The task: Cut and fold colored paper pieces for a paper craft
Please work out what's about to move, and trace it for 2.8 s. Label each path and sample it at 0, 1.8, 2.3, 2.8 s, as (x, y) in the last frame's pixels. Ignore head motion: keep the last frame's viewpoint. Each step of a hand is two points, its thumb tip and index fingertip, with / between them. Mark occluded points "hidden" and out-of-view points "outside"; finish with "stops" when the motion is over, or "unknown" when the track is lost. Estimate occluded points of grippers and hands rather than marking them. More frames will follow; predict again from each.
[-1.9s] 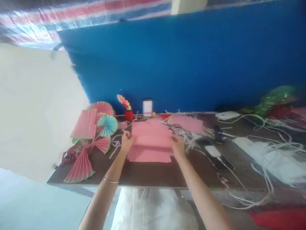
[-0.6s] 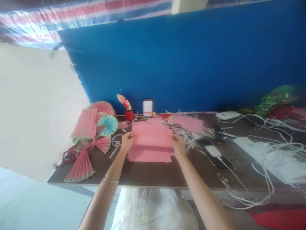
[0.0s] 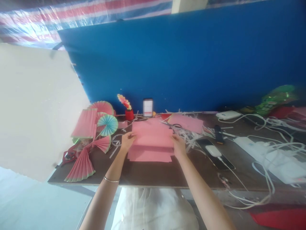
large pink paper sheet: (153, 134) (151, 128) stops

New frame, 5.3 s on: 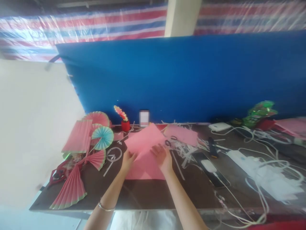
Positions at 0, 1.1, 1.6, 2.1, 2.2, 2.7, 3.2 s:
large pink paper sheet: (145, 141) hidden (144, 147) (147, 157) stops
small pink paper square: (182, 135) (182, 135) (193, 134) (154, 139) (149, 146) (148, 149) (149, 149)
right hand: (165, 145)/(159, 145) (191, 140)/(194, 142) (204, 135)/(205, 139) (164, 152)/(157, 149) (157, 158)/(150, 156) (157, 161)/(152, 157) (161, 162)/(155, 154)

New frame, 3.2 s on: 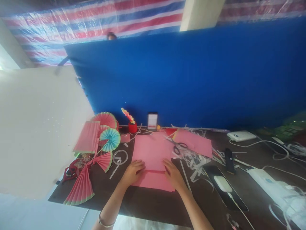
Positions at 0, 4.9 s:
small pink paper square: (155, 157) (192, 136)
right hand: (168, 171)/(161, 162) (200, 139)/(200, 140)

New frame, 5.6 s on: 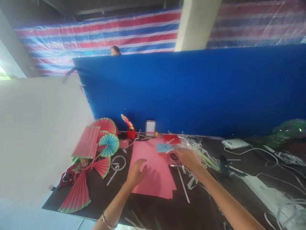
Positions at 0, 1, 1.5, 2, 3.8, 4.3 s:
stack of colored paper squares: (166, 148) (167, 155) (168, 155) (167, 150) stops
left hand: (146, 166)/(148, 160) (158, 156)/(159, 160) (160, 153)/(159, 157) (161, 152)/(161, 155) (161, 144)/(162, 147) (163, 142)/(165, 146)
right hand: (176, 154)/(172, 150) (178, 161)/(176, 157) (188, 159)/(183, 155) (161, 160)/(160, 155) unknown

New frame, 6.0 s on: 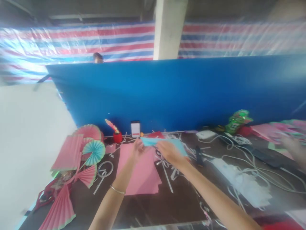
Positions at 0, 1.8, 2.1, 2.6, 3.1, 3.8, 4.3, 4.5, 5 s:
light blue paper square: (151, 141) (140, 174) (141, 173) (145, 174) (143, 160) (139, 157) stops
left hand: (140, 140)/(147, 141) (126, 160)/(126, 156) (134, 174)/(135, 168) (129, 167)/(133, 162) (133, 171)/(138, 170) (131, 167)/(132, 168) (131, 166)/(130, 169) stops
right hand: (159, 147)/(156, 147) (143, 159)/(142, 160) (146, 161)/(144, 159) (156, 189)/(151, 184) (148, 171)/(144, 171) (144, 166)/(144, 169) stops

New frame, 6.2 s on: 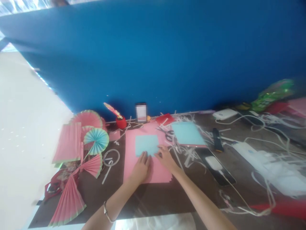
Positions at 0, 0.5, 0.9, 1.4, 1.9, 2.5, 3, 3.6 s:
left hand: (149, 165)/(150, 156) (149, 166)/(151, 156) (148, 167)/(145, 155) (137, 165)/(137, 156) (133, 157)/(136, 157) (136, 154)/(137, 154) (135, 151)/(133, 153) (142, 151)/(139, 154)
right hand: (156, 153)/(158, 155) (151, 164)/(150, 155) (163, 164)/(159, 155) (163, 164)/(159, 155) (154, 156)/(154, 158) (154, 155)/(154, 157) (153, 150)/(153, 152) (152, 150)/(152, 150)

